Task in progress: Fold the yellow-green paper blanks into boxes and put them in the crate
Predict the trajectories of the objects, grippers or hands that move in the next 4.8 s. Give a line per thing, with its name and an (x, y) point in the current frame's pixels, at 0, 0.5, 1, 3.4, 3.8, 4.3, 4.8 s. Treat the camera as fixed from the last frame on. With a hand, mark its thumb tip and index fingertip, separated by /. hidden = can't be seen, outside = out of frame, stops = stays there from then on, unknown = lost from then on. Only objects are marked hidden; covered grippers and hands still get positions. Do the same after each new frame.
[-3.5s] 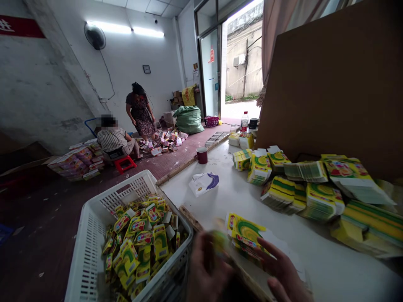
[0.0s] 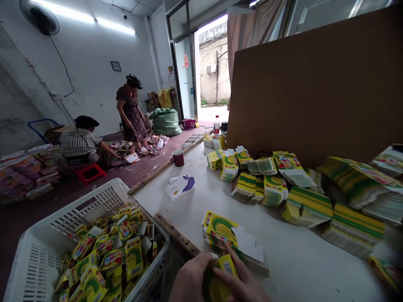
yellow-green paper box: (222, 277) (219, 285) (128, 222) hidden hidden hidden hidden
yellow-green paper box: (225, 230) (225, 230) (222, 230) (227, 273) (221, 282) (139, 227) (139, 227)
left hand: (225, 300)/(221, 265) (226, 299)/(227, 281) (145, 234)/(159, 230) (224, 275)/(214, 251) (229, 299)/(229, 276) (163, 233)/(168, 229) (202, 250)/(201, 244)

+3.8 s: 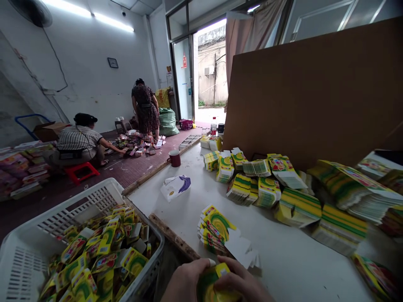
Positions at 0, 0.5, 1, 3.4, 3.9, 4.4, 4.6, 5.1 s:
yellow-green paper box: (215, 283) (132, 229) stops
yellow-green paper box: (221, 225) (220, 225) (217, 225) (216, 281) (219, 275) (220, 275) (221, 274) (221, 269)
left hand: (221, 299)/(222, 276) (157, 234)/(162, 231) (197, 251)/(195, 245) (220, 272)/(220, 260) (215, 273)/(216, 253) (222, 285)/(214, 249) (227, 300)/(216, 249) (225, 296)/(221, 253)
right hand: (221, 300)/(216, 290) (229, 246)/(225, 233) (225, 243)/(222, 234) unknown

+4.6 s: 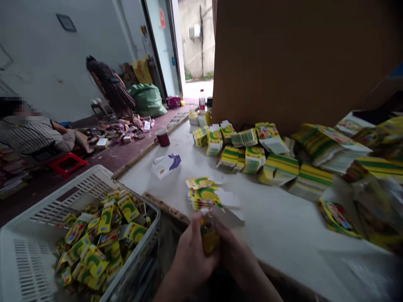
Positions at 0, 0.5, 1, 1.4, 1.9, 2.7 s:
yellow-green paper box: (209, 233) (209, 230) (204, 235) (203, 238) (203, 233) (195, 233)
left hand: (216, 251)/(206, 214) (214, 248)/(210, 217) (207, 253)/(201, 223) (205, 256)/(204, 227) (202, 251)/(201, 224) (195, 248)/(193, 220)
right hand: (219, 224)/(206, 216) (208, 240)/(205, 209) (216, 241)/(203, 224) (212, 248)/(200, 224) (208, 246)/(197, 236) (204, 246)/(192, 234)

